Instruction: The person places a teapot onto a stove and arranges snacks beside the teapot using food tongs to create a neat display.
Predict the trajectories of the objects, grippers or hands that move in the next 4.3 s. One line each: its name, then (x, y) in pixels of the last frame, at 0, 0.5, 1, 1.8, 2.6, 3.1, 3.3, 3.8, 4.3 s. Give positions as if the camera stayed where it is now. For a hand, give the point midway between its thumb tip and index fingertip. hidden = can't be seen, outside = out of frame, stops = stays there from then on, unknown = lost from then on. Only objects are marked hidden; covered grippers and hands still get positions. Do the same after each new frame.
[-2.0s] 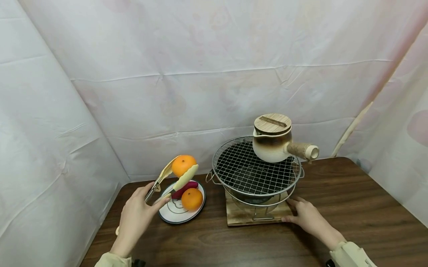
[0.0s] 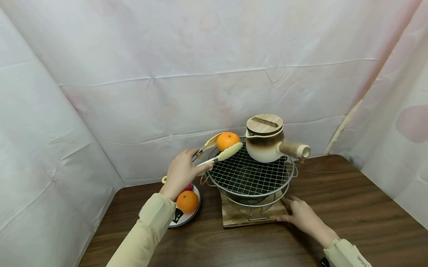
metal tongs with cream tips: (205, 157) (208, 156) (208, 156) (203, 154) (182, 160) (164, 173) (161, 177) (157, 188) (158, 199)
left hand: (205, 158) (207, 157) (207, 156) (203, 154) (180, 159) (162, 173) (158, 178) (155, 189) (155, 201)

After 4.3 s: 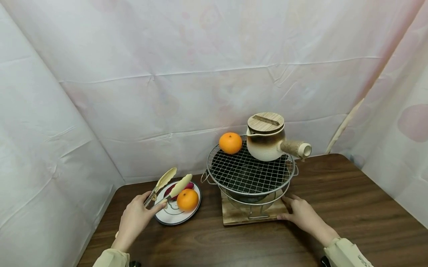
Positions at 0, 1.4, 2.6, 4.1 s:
metal tongs with cream tips: (158, 197) (162, 218) (165, 217) (157, 203)
orange: (187, 200) (187, 200) (187, 200) (178, 182)
left hand: (155, 199) (160, 222) (165, 223) (157, 204)

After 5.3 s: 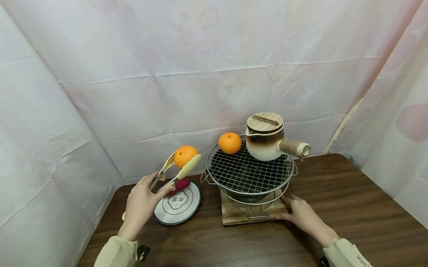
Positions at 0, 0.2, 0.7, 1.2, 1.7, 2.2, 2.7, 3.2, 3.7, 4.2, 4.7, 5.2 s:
metal tongs with cream tips: (165, 179) (169, 177) (179, 174) (188, 172) (190, 171) (194, 169) (195, 170) (191, 169) (175, 169) (162, 174) (155, 183) (153, 192)
orange: (186, 157) (190, 155) (202, 152) (212, 152) (214, 153) (217, 153) stops
left hand: (164, 180) (167, 177) (179, 174) (187, 172) (189, 172) (193, 172) (194, 172) (189, 171) (174, 172) (160, 176) (153, 184) (151, 194)

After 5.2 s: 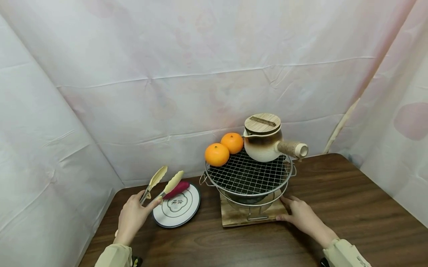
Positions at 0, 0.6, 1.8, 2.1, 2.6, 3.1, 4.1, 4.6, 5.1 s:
metal tongs with cream tips: (152, 195) (152, 204) (151, 203) (153, 204) (154, 205) (152, 204) (150, 193) (159, 187) (168, 184)
purple sweet potato: (175, 189) (175, 189) (174, 187) (174, 187) (171, 188) (167, 186) (166, 170) (177, 162) (190, 159)
left hand: (150, 197) (148, 206) (147, 205) (149, 207) (150, 209) (148, 208) (148, 194) (157, 187) (167, 186)

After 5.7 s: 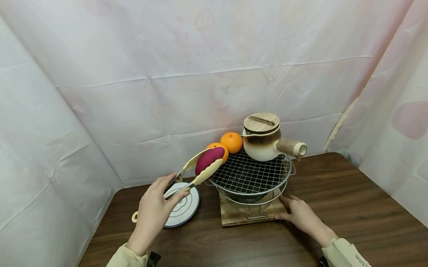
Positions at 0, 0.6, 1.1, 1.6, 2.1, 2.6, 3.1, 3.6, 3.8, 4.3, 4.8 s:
metal tongs with cream tips: (181, 183) (193, 180) (200, 179) (203, 180) (202, 179) (192, 174) (172, 176) (154, 183) (148, 189) (138, 204) (137, 211)
purple sweet potato: (209, 159) (222, 160) (229, 162) (232, 164) stops
left hand: (181, 183) (192, 183) (199, 183) (202, 183) (201, 182) (190, 178) (170, 179) (151, 186) (145, 191) (135, 206) (133, 213)

